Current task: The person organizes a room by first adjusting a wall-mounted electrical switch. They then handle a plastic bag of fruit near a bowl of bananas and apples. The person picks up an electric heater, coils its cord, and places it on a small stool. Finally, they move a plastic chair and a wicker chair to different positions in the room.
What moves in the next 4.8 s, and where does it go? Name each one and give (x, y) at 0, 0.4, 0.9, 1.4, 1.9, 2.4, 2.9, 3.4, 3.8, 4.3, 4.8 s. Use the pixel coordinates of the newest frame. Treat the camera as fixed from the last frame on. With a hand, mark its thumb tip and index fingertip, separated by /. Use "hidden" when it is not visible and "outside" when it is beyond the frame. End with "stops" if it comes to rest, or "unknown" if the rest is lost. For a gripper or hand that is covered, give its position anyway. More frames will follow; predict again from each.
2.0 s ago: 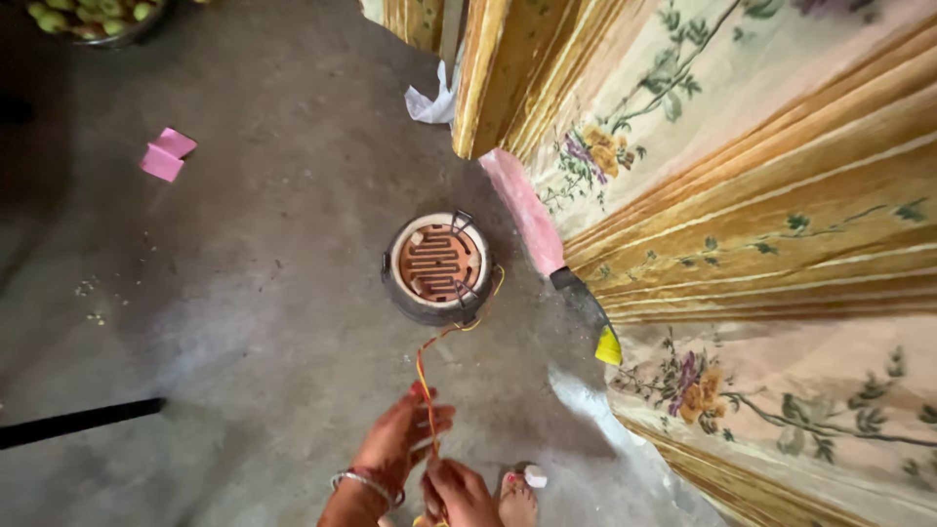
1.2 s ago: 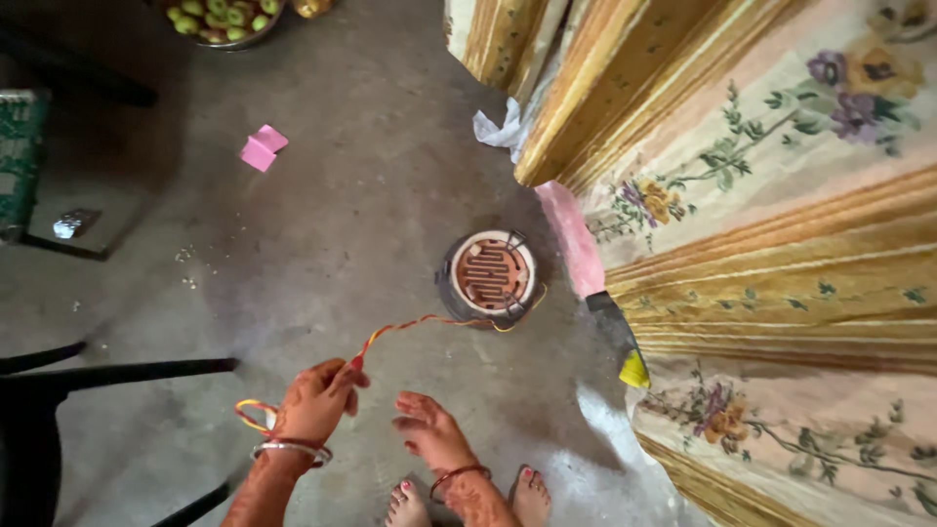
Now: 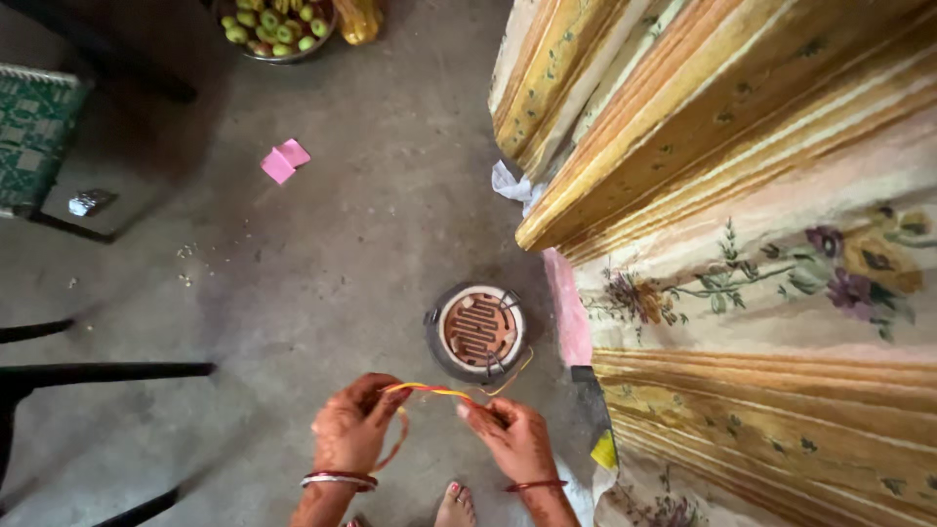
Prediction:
red and yellow power cord with white plug: (425, 389) (476, 354) (512, 430) (489, 374) (494, 391) (532, 402) (553, 449) (535, 453) (480, 454) (482, 392) (485, 361)
left hand: (402, 388)/(399, 384) (422, 384)/(416, 386) (464, 464)/(480, 449) (475, 431)/(439, 432) (452, 434)/(445, 438) (529, 512)/(528, 495) (532, 495)/(555, 405) (505, 512)/(548, 432) (482, 468)/(483, 432) (483, 402)/(487, 392) (465, 370)/(476, 376)
right hand: (464, 412)/(488, 431) (583, 364)/(580, 387) (591, 340)/(583, 331) (458, 393)/(446, 433) (602, 387)/(599, 392) (488, 423)/(494, 449) (593, 485)/(542, 457) (504, 500)/(493, 503) (491, 491)/(485, 462) (482, 386)/(486, 370) (547, 384)/(511, 396)

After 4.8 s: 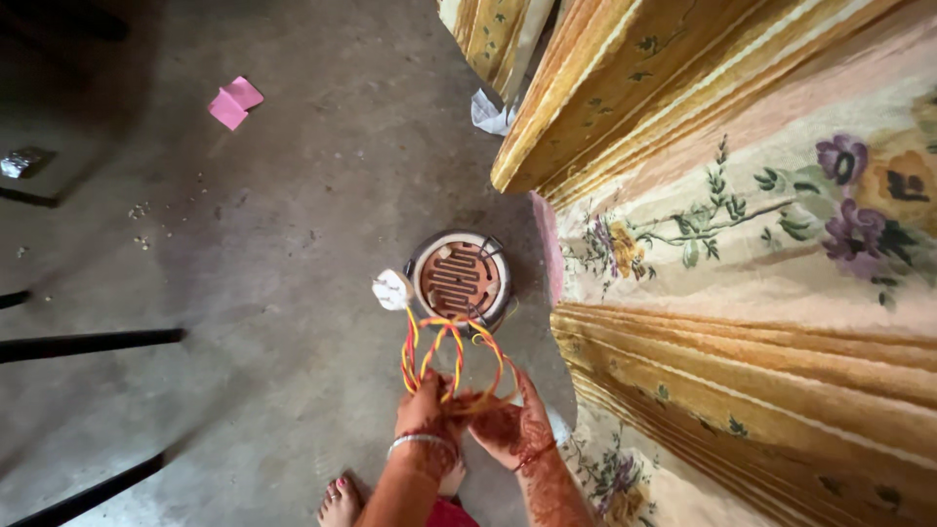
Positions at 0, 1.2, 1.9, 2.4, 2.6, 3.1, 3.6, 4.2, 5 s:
red and yellow power cord with white plug: (451, 359) (414, 279) (435, 295) (435, 303) (439, 305) (447, 316) (442, 309) (445, 320) (457, 313)
left hand: (429, 373)/(443, 377) (388, 260)/(389, 246) (408, 284)/(411, 294) (408, 314)/(380, 271) (412, 318)/(408, 267) (412, 317)/(417, 284) (395, 286)/(394, 279) (377, 291)/(363, 274) (391, 328)/(389, 339)
right hand: (524, 374)/(487, 392) (427, 304)/(428, 306) (470, 317)/(484, 318) (462, 308)/(464, 313) (466, 310)/(465, 316) (466, 320)/(466, 323) (467, 324)/(477, 321) (478, 324)/(489, 327) (505, 330)/(490, 333)

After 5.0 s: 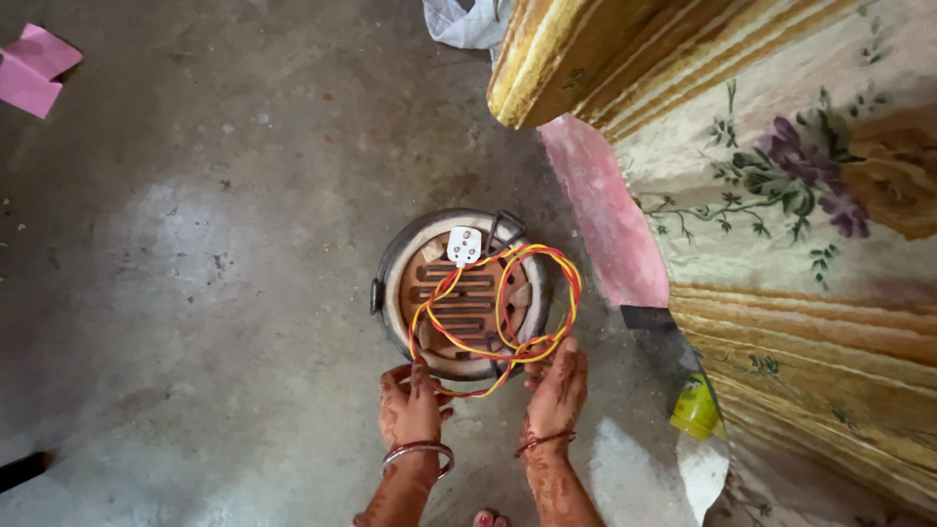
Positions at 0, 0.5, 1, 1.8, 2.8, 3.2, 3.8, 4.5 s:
round electric coil heater: (463, 293) (463, 293) (465, 314) (456, 325) (266, 263) (230, 145) outside outside
red and yellow power cord with white plug: (498, 319) (505, 323) (503, 338) (498, 341) (335, 255) (300, 136) outside outside
left hand: (419, 361)/(416, 369) (403, 328)/(342, 316) (400, 318)/(378, 309) (395, 331)/(381, 326) (153, 280)/(133, 292) (135, 203)/(124, 217) outside/(76, 5) outside
right hand: (572, 346)/(548, 346) (552, 345)/(563, 335) (523, 340)/(539, 341) (517, 341)/(535, 336) (394, 248)/(426, 243) (351, 119)/(386, 99) outside outside

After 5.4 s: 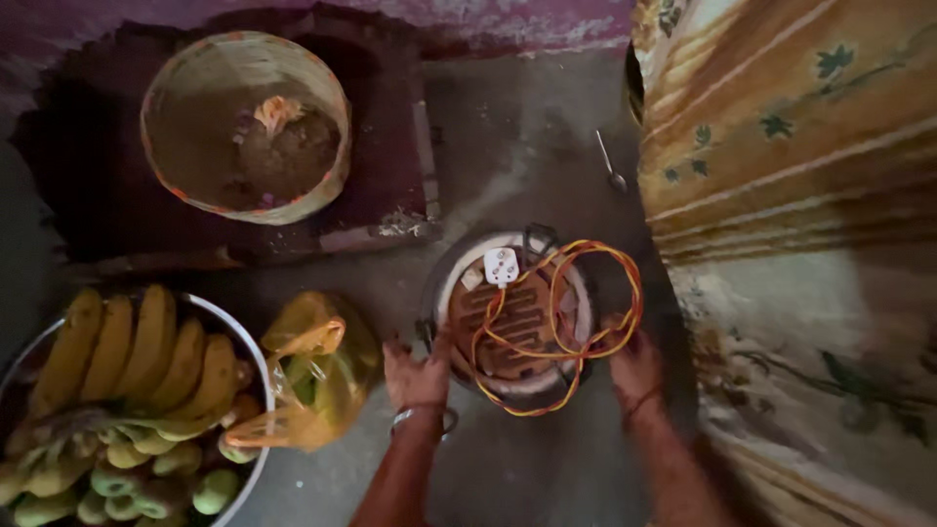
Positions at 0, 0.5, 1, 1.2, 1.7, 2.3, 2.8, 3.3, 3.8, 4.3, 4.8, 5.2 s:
round electric coil heater: (512, 318) (520, 296) (526, 188) (531, 158) (531, 117) (535, 59) stops
red and yellow power cord with white plug: (553, 325) (568, 302) (572, 194) (574, 172) (579, 133) (568, 35) stops
left hand: (450, 323)/(398, 327) (426, 353)/(462, 348) (458, 241)/(478, 252) (474, 204)/(487, 221) (475, 177)/(489, 193) (489, 179)/(387, 127) unknown
right hand: (613, 329)/(612, 321) (616, 366)/(582, 342) (603, 241)/(564, 225) (608, 217)/(570, 207) (613, 178)/(580, 191) (550, 208)/(604, 166) unknown

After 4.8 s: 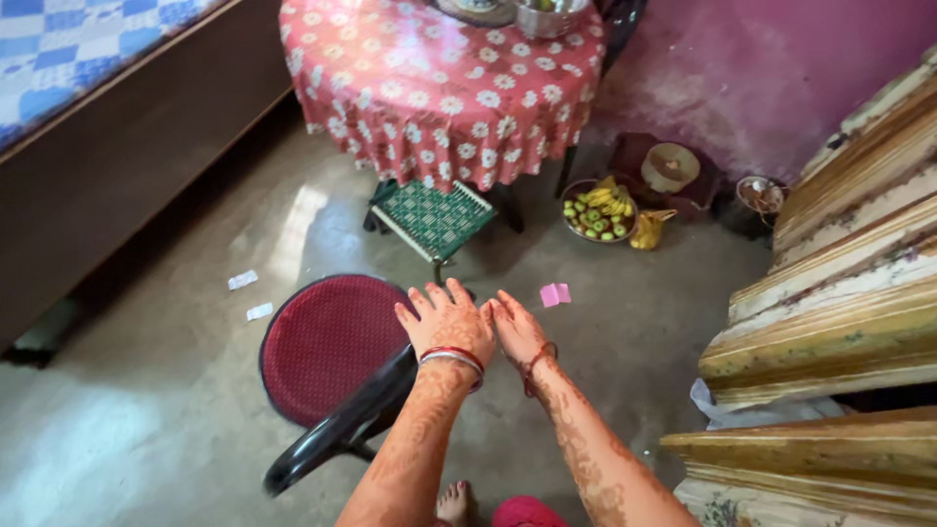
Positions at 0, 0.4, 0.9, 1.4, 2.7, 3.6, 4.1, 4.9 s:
black chair with round red seat: (344, 366) (342, 374) (340, 367) (326, 358) (303, 331) (277, 250) (279, 233) (231, 162)
left hand: (487, 308)/(445, 280) (410, 402)/(358, 360) (344, 407)/(335, 401) (330, 401)/(320, 388) (221, 307)/(187, 323) (136, 144)/(116, 140) (140, 113)/(126, 107) (90, 31)/(73, 25)
right hand: (495, 305)/(500, 291) (419, 392)/(430, 325) (360, 401)/(348, 373) (337, 373)/(345, 363) (271, 310)/(274, 290) (181, 143)/(188, 125) (190, 109)/(198, 96) (124, 33)/(132, 22)

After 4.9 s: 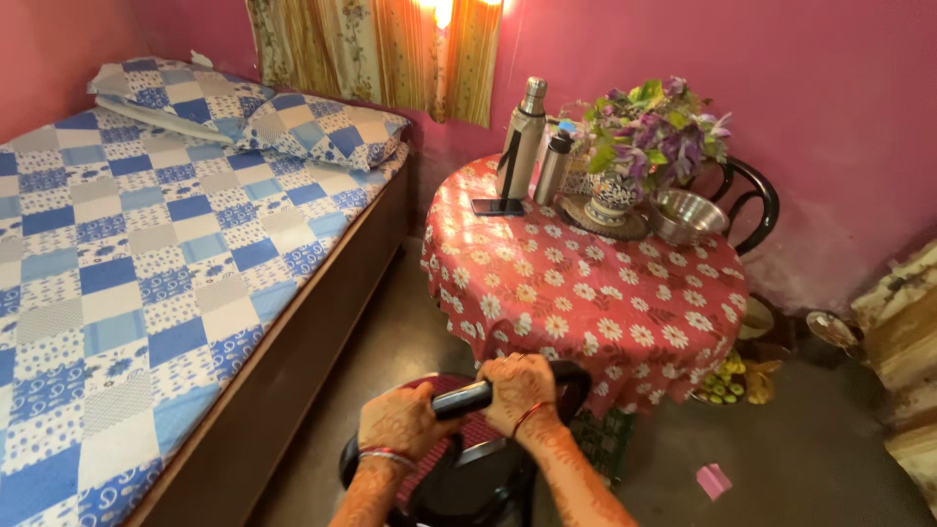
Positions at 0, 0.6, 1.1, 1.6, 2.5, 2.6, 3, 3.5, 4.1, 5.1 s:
black chair with round red seat: (454, 446) (380, 384) (356, 367) (361, 362) (369, 305) (369, 299) (371, 282) (380, 278) (395, 283) (424, 308)
left hand: (464, 420)/(426, 409) (318, 401)/(322, 387) (301, 396)/(223, 377) (332, 360)/(259, 366) (343, 299)/(280, 305) (345, 292)/(282, 298) (337, 269)/(280, 272) (332, 262)/(283, 260) (313, 268)/(270, 267) (435, 364)/(389, 338)
right hand: (477, 400)/(485, 386) (382, 428)/(394, 401) (359, 403)/(386, 389) (355, 397)/(379, 383) (367, 330)/(391, 323) (369, 324)/(395, 317) (359, 296)/(386, 293) (363, 288)/(386, 286) (370, 297)/(391, 290) (529, 409)/(534, 401)

